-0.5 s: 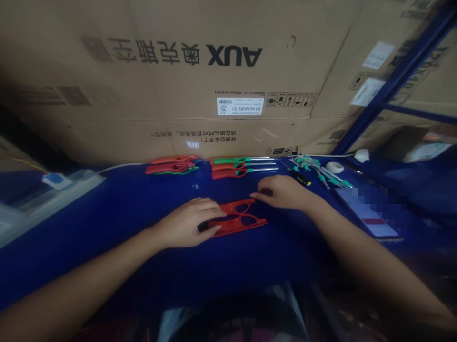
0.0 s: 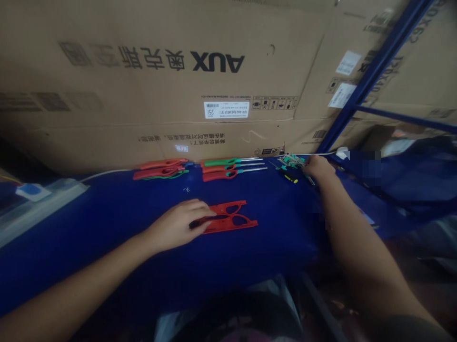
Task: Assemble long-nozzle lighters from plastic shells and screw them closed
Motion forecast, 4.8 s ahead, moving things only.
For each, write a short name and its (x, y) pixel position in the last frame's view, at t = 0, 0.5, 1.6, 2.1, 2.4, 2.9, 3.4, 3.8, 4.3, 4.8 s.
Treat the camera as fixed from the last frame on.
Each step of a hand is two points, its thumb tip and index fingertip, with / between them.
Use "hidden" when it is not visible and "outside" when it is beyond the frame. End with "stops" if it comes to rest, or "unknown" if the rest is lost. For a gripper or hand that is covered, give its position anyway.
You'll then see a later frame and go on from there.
metal lighter nozzle with wires: hidden hidden (246, 185) (246, 186) (247, 182) (259, 169) (236, 194) (237, 196) (238, 212) (239, 213)
left hand: (210, 221)/(219, 218) (209, 222)/(219, 218) (201, 235)/(211, 211) (203, 230)/(212, 212) (203, 230)/(210, 213) (206, 231)/(209, 212) (208, 212)/(210, 197) (207, 215)/(212, 201) (206, 210)/(211, 205) (206, 216)/(210, 217)
right hand: (304, 170)/(305, 166) (307, 170)/(308, 169) (242, 188)/(240, 187) (244, 190)/(241, 194) (245, 185)/(243, 187) (256, 173)/(252, 174) (235, 199)/(237, 197) (235, 200)/(236, 199) (240, 215)/(234, 216) (242, 216)/(236, 220)

